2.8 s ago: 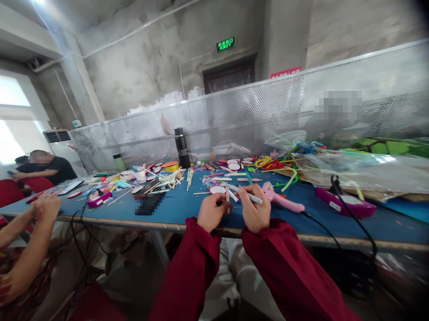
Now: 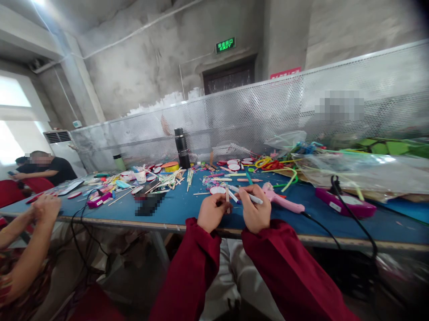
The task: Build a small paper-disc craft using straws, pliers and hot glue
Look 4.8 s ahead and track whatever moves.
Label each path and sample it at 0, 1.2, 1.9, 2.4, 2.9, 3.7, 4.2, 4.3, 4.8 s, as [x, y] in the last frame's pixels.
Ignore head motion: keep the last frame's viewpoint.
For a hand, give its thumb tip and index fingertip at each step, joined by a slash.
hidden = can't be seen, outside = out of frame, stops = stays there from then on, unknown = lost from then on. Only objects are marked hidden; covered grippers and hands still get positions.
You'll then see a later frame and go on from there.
right hand: [241, 189]/[240, 193] [243, 190]/[242, 195] [240, 189]/[239, 194] [240, 190]/[239, 194] [239, 188]/[237, 184] [239, 189]/[235, 185] [240, 192]/[238, 187] [241, 192]/[237, 189] [238, 193]/[237, 193]

